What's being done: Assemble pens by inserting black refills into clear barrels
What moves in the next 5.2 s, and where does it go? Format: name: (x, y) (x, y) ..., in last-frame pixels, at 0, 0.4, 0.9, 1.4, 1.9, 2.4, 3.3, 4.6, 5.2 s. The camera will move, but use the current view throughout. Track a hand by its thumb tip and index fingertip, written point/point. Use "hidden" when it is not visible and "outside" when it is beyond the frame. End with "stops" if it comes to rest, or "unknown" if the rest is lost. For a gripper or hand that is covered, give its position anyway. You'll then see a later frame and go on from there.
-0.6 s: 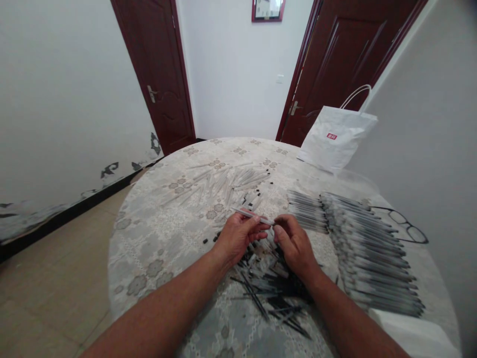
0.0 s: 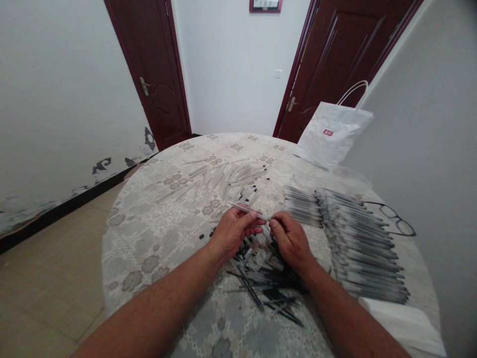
clear pen with black refill: (250, 212) (250, 212) (251, 213) (250, 212) (268, 201) (263, 206) (252, 211) (252, 211) (271, 212)
left hand: (259, 213)/(254, 213) (258, 213)/(254, 214) (259, 214)/(254, 214) (259, 216)/(256, 217) (215, 205)/(214, 203) (220, 206)/(220, 203) (237, 197)/(236, 194) (240, 198)/(241, 196) (253, 213)/(256, 211)
right hand: (273, 222)/(271, 227) (271, 225)/(271, 225) (272, 223)/(271, 228) (269, 226)/(267, 225) (277, 219)/(276, 214) (275, 222)/(274, 220) (269, 228)/(266, 221) (268, 220)/(267, 226) (283, 218)/(280, 217)

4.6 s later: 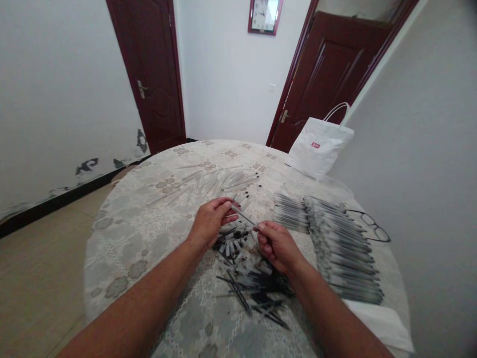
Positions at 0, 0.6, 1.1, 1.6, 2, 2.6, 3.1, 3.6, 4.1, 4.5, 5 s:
clear pen with black refill: (244, 217) (263, 218) (284, 221) (284, 222) hidden hidden hidden hidden hidden hidden hidden
clear pen barrel: hidden hidden hidden hidden hidden hidden hidden (210, 200) (217, 194) (225, 199) (242, 206)
black pen refill: hidden hidden hidden hidden hidden hidden (262, 241) (264, 226) (278, 214) (265, 225) (258, 230)
left hand: (233, 203)/(235, 202) (245, 218)/(248, 216) (233, 208)/(236, 208) (224, 208)/(228, 205) (213, 211)/(215, 206) (219, 209)/(212, 209) (214, 212)/(211, 211) (215, 203)/(213, 202) (216, 193)/(212, 193) (224, 198)/(220, 199) (231, 205)/(229, 207)
right hand: (259, 225)/(258, 231) (273, 224)/(271, 223) (289, 223)/(289, 223) (292, 223)/(291, 223) (282, 225)/(281, 225) (262, 250)/(269, 253) (263, 245)/(266, 251) (268, 230)/(266, 233) (282, 216)/(278, 216) (269, 226)/(264, 221) (258, 233)/(253, 230)

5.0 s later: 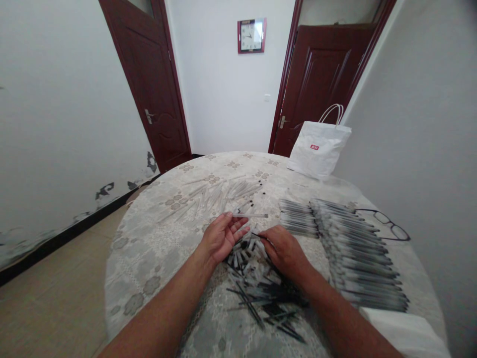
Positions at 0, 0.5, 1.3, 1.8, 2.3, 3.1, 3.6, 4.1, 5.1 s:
clear pen barrel: (244, 215) (246, 214) (251, 217) (255, 219) (260, 223) (240, 214) (240, 216) (244, 221) (248, 220)
black pen refill: (263, 238) (293, 217) (295, 220) (290, 221) (271, 224) hidden hidden hidden hidden
gray pen tip: hidden hidden hidden hidden hidden hidden (257, 241) (268, 234) (266, 227)
left hand: (234, 215)/(232, 217) (232, 215)/(230, 216) (235, 215)/(233, 216) (242, 218)/(242, 216) (245, 221)/(245, 218) (230, 214)/(234, 215) (230, 214)/(234, 217) (236, 216)/(236, 219) (240, 215)/(240, 218)
right hand: (263, 241)/(258, 238) (289, 219)/(289, 217) (284, 221)/(283, 219) (281, 224)/(281, 218) (293, 215)/(291, 212) (261, 242)/(258, 239) (257, 246)/(255, 246) (269, 232)/(269, 232) (268, 231)/(269, 227)

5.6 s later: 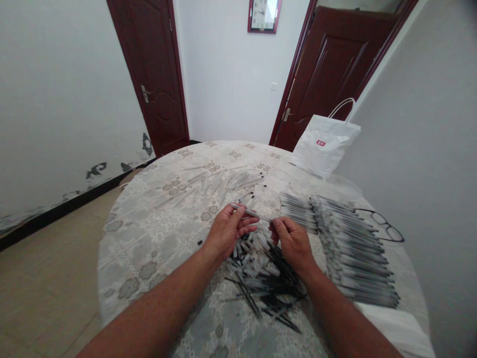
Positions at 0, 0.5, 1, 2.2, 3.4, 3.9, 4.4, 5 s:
clear pen barrel: (250, 213) (249, 213) (251, 213) (253, 214) (266, 206) (264, 208) (262, 209) (258, 212)
left hand: (246, 207)/(243, 209) (246, 207)/(245, 210) (246, 207)/(244, 209) (248, 209)/(248, 210) (234, 224)/(238, 216) (234, 233)/(239, 226) (234, 224)/(238, 219) (236, 222)/(237, 216)
right hand: (275, 221)/(271, 230) (273, 223)/(270, 230) (273, 224)/(273, 225) (277, 220)/(272, 234) (278, 223)/(274, 217) (276, 224)/(272, 220) stops

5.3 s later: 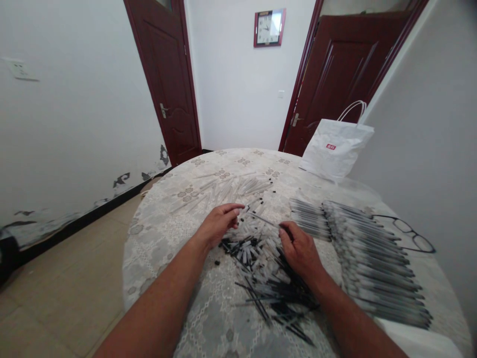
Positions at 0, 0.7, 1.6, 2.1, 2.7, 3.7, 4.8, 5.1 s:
clear pen barrel: (266, 221) (261, 220) (262, 221) (268, 219) (263, 221) (257, 222) (257, 218) (260, 221)
left hand: (241, 212)/(245, 209) (243, 214)/(242, 210) (241, 211)/(241, 209) (244, 218)/(246, 214) (242, 209)/(238, 210) (245, 210)/(247, 211) (251, 213)/(247, 209) (254, 213)/(251, 211)
right hand: (282, 231)/(280, 229) (281, 233)/(277, 230) (282, 233)/(278, 230) (287, 230)/(284, 225) (282, 233)/(278, 228) (273, 234)/(272, 239) (281, 230)/(272, 225) (275, 234)/(269, 229)

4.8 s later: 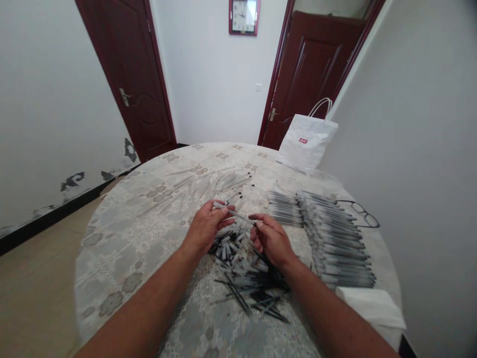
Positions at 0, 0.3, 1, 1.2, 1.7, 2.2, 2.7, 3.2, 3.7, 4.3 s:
clear pen barrel: (235, 214) (238, 217) (282, 201) (281, 203) hidden hidden hidden hidden hidden hidden
clear pen barrel: hidden hidden hidden hidden hidden hidden hidden (205, 217) (246, 223) (242, 219)
left hand: (228, 209)/(225, 205) (231, 209)/(229, 207) (216, 208)/(217, 206) (214, 210)/(216, 208) (207, 214)/(211, 211) (203, 216)/(206, 211) (210, 218)/(210, 217) (202, 220)/(203, 219) (233, 222)/(237, 223) (243, 220)/(245, 219)
right hand: (258, 223)/(251, 219) (253, 228)/(247, 224) (288, 206)/(286, 207) (290, 210)/(288, 211) (290, 214)/(287, 214) (277, 226)/(274, 224) (273, 230)/(267, 226) (270, 230)/(266, 228) (268, 223)/(264, 211) (262, 233)/(256, 227)

